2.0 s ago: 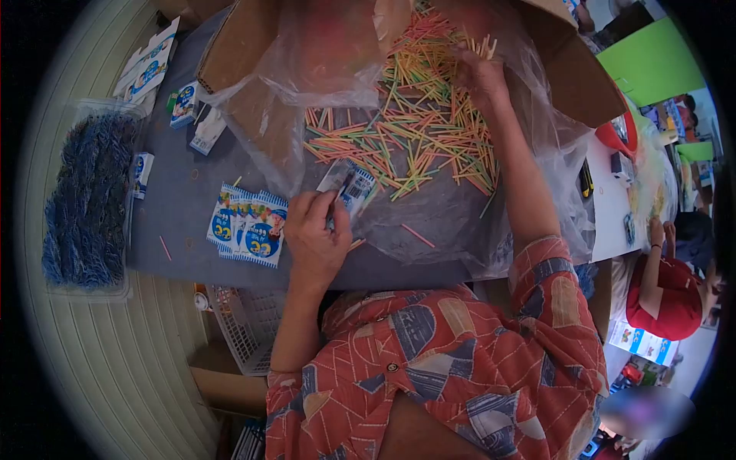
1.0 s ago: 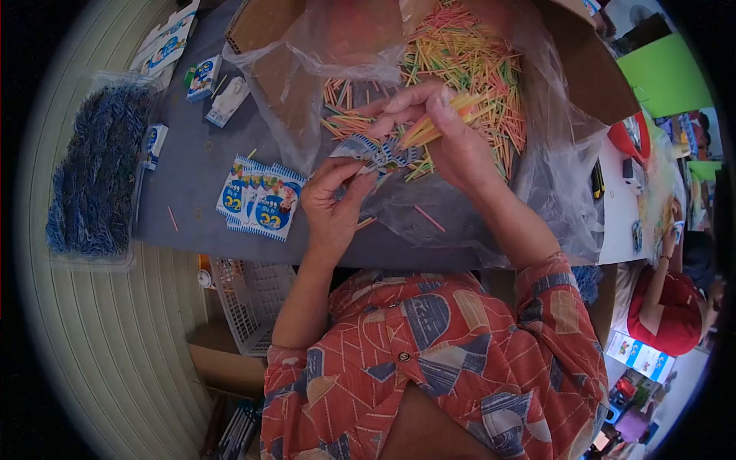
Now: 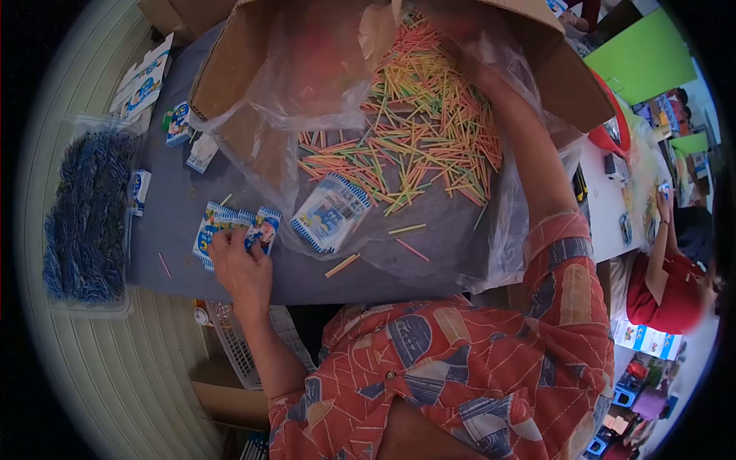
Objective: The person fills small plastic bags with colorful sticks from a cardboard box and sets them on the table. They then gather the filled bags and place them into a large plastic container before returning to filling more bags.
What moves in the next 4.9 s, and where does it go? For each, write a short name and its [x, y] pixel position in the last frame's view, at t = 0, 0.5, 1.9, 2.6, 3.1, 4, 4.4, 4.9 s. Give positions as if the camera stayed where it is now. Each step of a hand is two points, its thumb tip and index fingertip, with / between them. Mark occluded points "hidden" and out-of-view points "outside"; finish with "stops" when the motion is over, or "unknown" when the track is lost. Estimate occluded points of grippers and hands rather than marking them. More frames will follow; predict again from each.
small blue and white plastic bag: [330, 213] [335, 203] [342, 209] [369, 174] [372, 182] [351, 245] [328, 252] [251, 251]
bunch of yellow sticks: hidden hidden [412, 157] [374, 169] hidden hidden hidden hidden
left hand: [255, 246]/[243, 228] [348, 230]/[341, 211] [342, 217]/[337, 209] [376, 189]/[372, 176] [363, 188]/[367, 172] [342, 255]/[343, 234] [337, 263]/[329, 249] [329, 234]/[319, 210]
right hand: [450, 61]/[454, 59] [451, 44]/[451, 35] [409, 114]/[360, 124] [374, 132]/[339, 142] [385, 176]/[376, 161] [367, 249]/[351, 229] [376, 234]/[356, 211] [444, 47]/[436, 36]

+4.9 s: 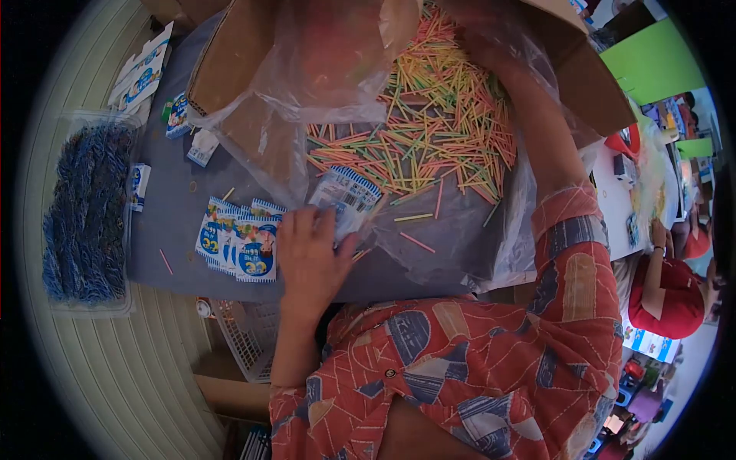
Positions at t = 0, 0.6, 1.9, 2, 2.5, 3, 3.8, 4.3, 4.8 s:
small blue and white plastic bag: [345, 200] [345, 202] [348, 203] [349, 203] [349, 202] [347, 205] [358, 196] [366, 200] [371, 202]
bunch of pale yellow sticks: hidden hidden [475, 56] [471, 61] [466, 60] [465, 49] [407, 165] [399, 182] hidden
left hand: [338, 233]/[327, 208] [357, 237]/[355, 218] [353, 225]/[348, 218] [349, 224]/[345, 215] [345, 223]/[342, 215] [335, 218]/[334, 209] [369, 206]/[360, 192] [377, 199]/[369, 186] [377, 197]/[377, 185]
right hand: [457, 38]/[449, 27] [465, 53]/[453, 44] [468, 56]/[463, 45] [475, 65]/[468, 54] [467, 66]/[462, 58] [451, 52]/[439, 53] [403, 139]/[363, 155] [367, 193]/[348, 180] [359, 159]/[333, 170]

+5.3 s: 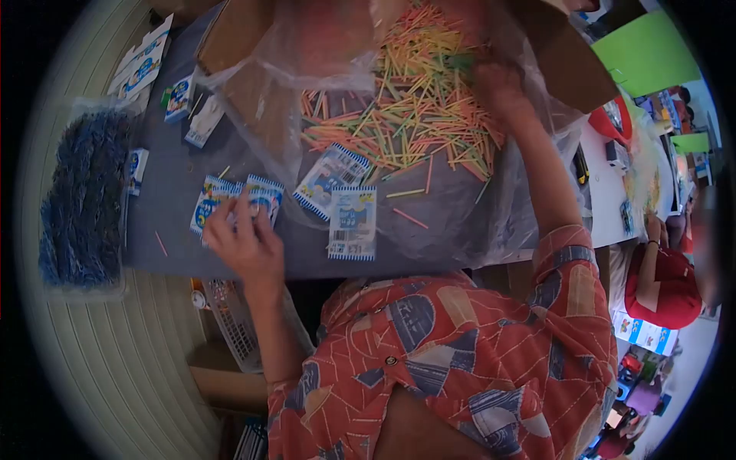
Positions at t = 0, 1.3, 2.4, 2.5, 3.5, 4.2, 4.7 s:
small blue and white plastic bag: [260, 207] [252, 224] stops
small blue and white plastic bag: [353, 222] [333, 192] [345, 170] [346, 186] [354, 157] [385, 141] [337, 156]
bunch of mostly green sticks: [465, 62] [461, 69] [399, 143] [389, 152] [424, 114] [387, 130] hidden
left hand: [243, 204]/[238, 192] [330, 197]/[332, 183] [340, 200]/[335, 188] [346, 201]/[347, 190] [351, 178]/[345, 170] [381, 156]/[378, 142] [326, 175]/[319, 155]
right hand: [479, 83]/[480, 74] [434, 68]/[448, 85] [371, 175]/[370, 158] [360, 178]/[365, 173] [438, 80]/[366, 104] [415, 81]/[364, 74] [409, 181]/[408, 167]

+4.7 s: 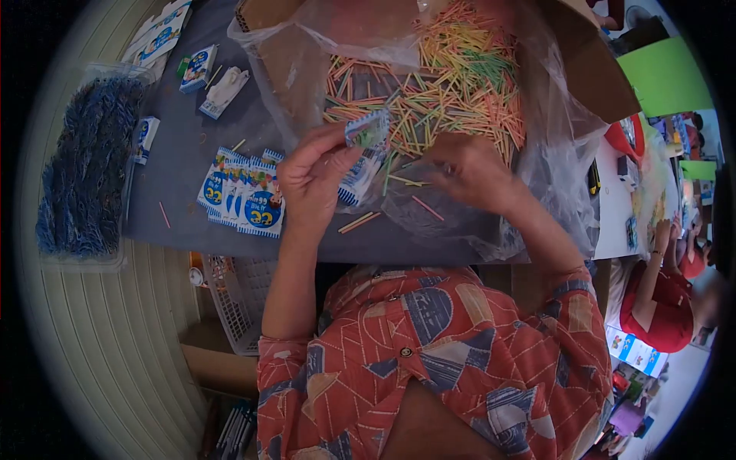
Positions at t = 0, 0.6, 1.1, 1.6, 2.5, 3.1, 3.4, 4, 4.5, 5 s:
small blue and white plastic bag: [367, 136] [387, 212] [368, 217] [271, 184] [255, 202] [255, 202] [255, 202] [255, 202] [255, 202] hidden
small blue and white plastic bag: [359, 175] [359, 175] [359, 175] [359, 175] [364, 155] [362, 156] [362, 155] [357, 162] [385, 143] [259, 189]
bunch of green sticks: hidden hidden hidden hidden [490, 55] [490, 63] [507, 82] [501, 96] [396, 133] hidden
left hand: [354, 154]/[349, 133] [371, 231]/[371, 211] [363, 224]/[363, 211] [259, 189]/[258, 176] [369, 190]/[366, 179] [357, 176]/[352, 171] [348, 177]/[349, 173] [361, 173]/[355, 162] [389, 158]/[383, 141] [259, 198]/[254, 189]
right hand: [434, 171]/[433, 157] [470, 191]/[461, 182] [383, 215]/[380, 203] [444, 137]/[444, 128] [497, 65]/[497, 57] [494, 67]/[492, 62] [494, 77]/[489, 70] [510, 65]/[454, 84] [398, 112]/[360, 107] [484, 73]/[477, 64]

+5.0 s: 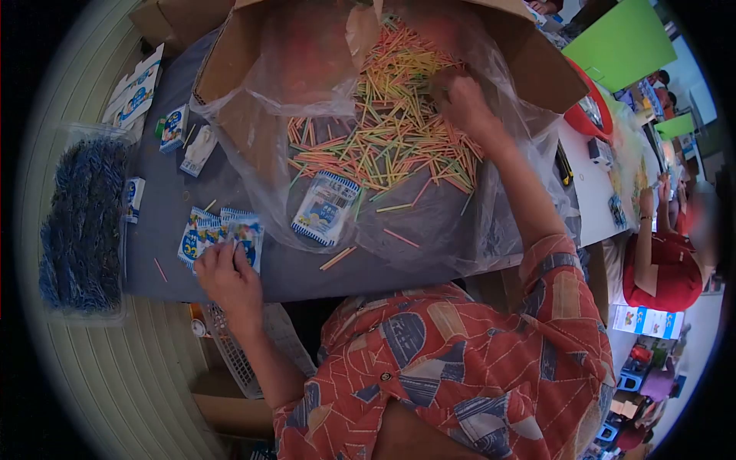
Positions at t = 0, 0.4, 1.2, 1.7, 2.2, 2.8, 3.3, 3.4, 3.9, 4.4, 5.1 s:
small blue and white plastic bag: [325, 207] [329, 198] [326, 201] [325, 200] [331, 198] [328, 208] [344, 179] [362, 167] [347, 216] [258, 245] [258, 245]
bunch of green sticks: hidden hidden [437, 87] [441, 70] [461, 69] [434, 93] [386, 147] [400, 140] hidden hidden hidden
left hand: [242, 247]/[235, 240] [345, 225]/[330, 204] [337, 226]/[330, 218] [343, 221]/[332, 211] [336, 224]/[333, 214] [319, 224]/[317, 218] [353, 196]/[346, 186] [366, 183]/[359, 172] [338, 219]/[339, 204] [325, 227]/[317, 205] [339, 231]/[331, 213]
right hand: [432, 94]/[424, 87] [443, 79]/[442, 74] [444, 83]/[440, 71] [446, 76]/[444, 58] [436, 56]/[429, 56] [420, 76]/[388, 89] [374, 126]/[336, 153] [381, 131]/[343, 143] [404, 122]/[381, 118] [436, 87]/[437, 79] [451, 53]/[448, 43]

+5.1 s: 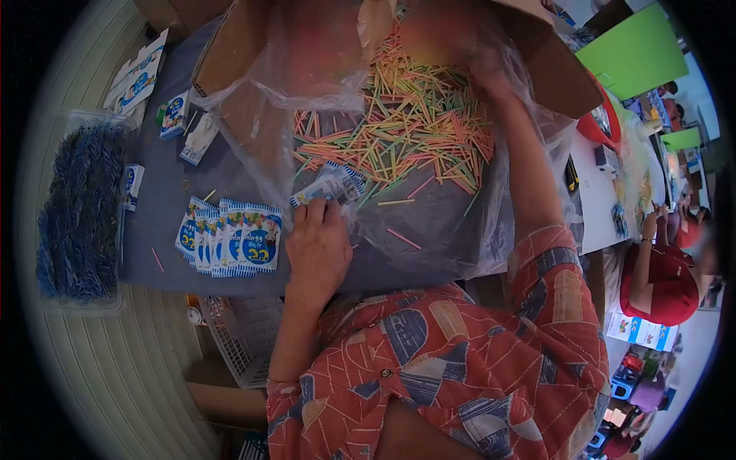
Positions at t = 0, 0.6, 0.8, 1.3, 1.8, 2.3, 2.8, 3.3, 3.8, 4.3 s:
small blue and white plastic bag: [324, 192] [323, 193] [325, 193] [334, 197] [346, 180] [391, 143] [258, 232] stops
bunch of green and yellow sticks: hidden [437, 106] [418, 125] [427, 124] [396, 148] [397, 136] hidden hidden hidden hidden
bunch of multicolored sticks: hidden hidden hidden hidden hidden hidden hidden hidden [387, 69] [410, 44]
left hand: [342, 228]/[334, 208] [342, 226]/[337, 218] [341, 220]/[336, 219] [335, 208]/[330, 206] [354, 195]/[347, 190] [382, 158]/[379, 148] [255, 233]/[252, 225] [351, 222]/[341, 206] [341, 226]/[337, 220] [337, 221]/[336, 213]
right hand: [465, 51]/[462, 40] [421, 90]/[419, 98] [395, 118]/[391, 123] [410, 101]/[393, 118] [374, 124]/[348, 142] [407, 111]/[370, 96] [410, 110]/[408, 93] [394, 74]/[394, 63] [400, 64]/[393, 56] [409, 57]/[415, 52]

